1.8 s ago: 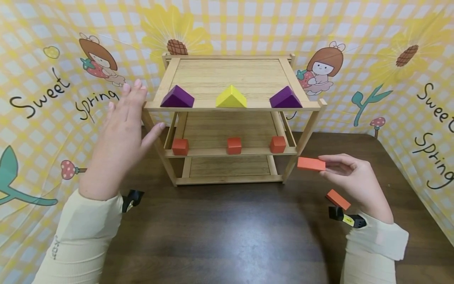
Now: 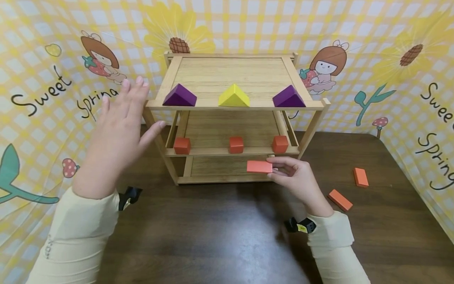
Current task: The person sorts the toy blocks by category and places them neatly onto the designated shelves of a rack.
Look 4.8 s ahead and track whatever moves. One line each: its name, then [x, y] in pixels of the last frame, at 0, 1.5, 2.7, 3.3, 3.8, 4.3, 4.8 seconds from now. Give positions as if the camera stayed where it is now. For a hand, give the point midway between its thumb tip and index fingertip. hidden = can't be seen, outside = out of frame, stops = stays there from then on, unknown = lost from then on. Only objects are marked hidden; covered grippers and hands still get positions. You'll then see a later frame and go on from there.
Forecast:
orange rectangular block: [260, 166] [206, 173] [192, 176] stops
right hand: [260, 167] [207, 174] [191, 177] [191, 176] [191, 177] [193, 176] [201, 175]

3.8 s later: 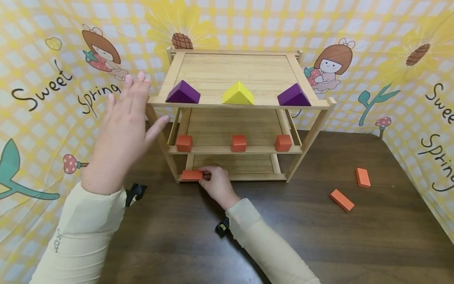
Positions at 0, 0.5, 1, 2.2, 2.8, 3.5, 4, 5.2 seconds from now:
right hand: [192, 174] [195, 174] [202, 173] [237, 178] [263, 177] [299, 173] [318, 177] [329, 194]

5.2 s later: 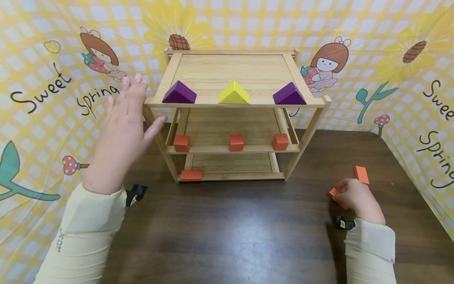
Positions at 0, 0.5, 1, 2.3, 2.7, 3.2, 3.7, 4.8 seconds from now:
orange rectangular block: [338, 198] [338, 198] [336, 197] [309, 185] [300, 183] [288, 181] [277, 179] [245, 174]
right hand: [327, 192] [327, 193] [321, 189] [295, 184] [287, 182] [277, 179] [265, 177] [234, 171]

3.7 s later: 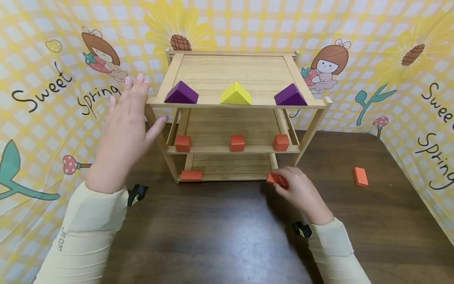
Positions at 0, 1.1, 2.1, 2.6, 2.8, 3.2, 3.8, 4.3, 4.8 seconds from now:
orange rectangular block: [277, 180] [246, 174] [228, 174] stops
right hand: [265, 178] [234, 172] [218, 173] [216, 174] [216, 174] [216, 174] [219, 172] [228, 171] [244, 168]

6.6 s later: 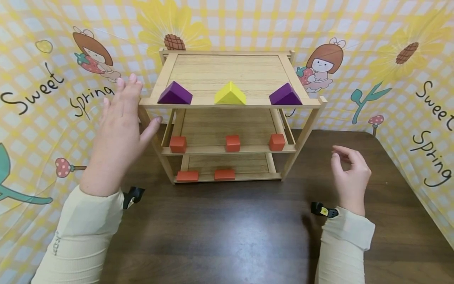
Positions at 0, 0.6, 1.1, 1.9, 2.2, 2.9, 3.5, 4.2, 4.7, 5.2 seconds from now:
orange rectangular block: [356, 175] [356, 175] [357, 174] [357, 174] [358, 174] [355, 174] [351, 174] [346, 171] [340, 167] [334, 165]
right hand: [326, 150] [341, 163] [351, 172] [353, 177] [351, 176] [349, 176] [345, 176] [339, 173] [333, 169] [327, 167]

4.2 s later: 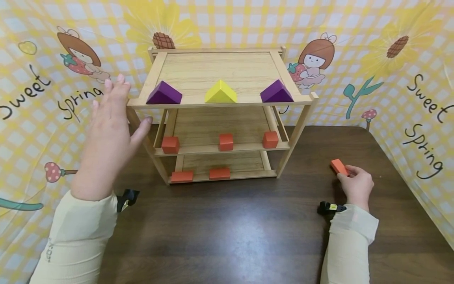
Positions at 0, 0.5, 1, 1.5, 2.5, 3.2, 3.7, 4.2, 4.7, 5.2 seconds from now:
orange rectangular block: [339, 167] [334, 163] [327, 161] [322, 161] [298, 168] [280, 169] [268, 170] [258, 169] [254, 170] [252, 171]
right hand: [333, 169] [327, 165] [321, 163] [318, 163] [296, 169] [278, 171] [266, 171] [257, 169] [252, 170] [250, 171]

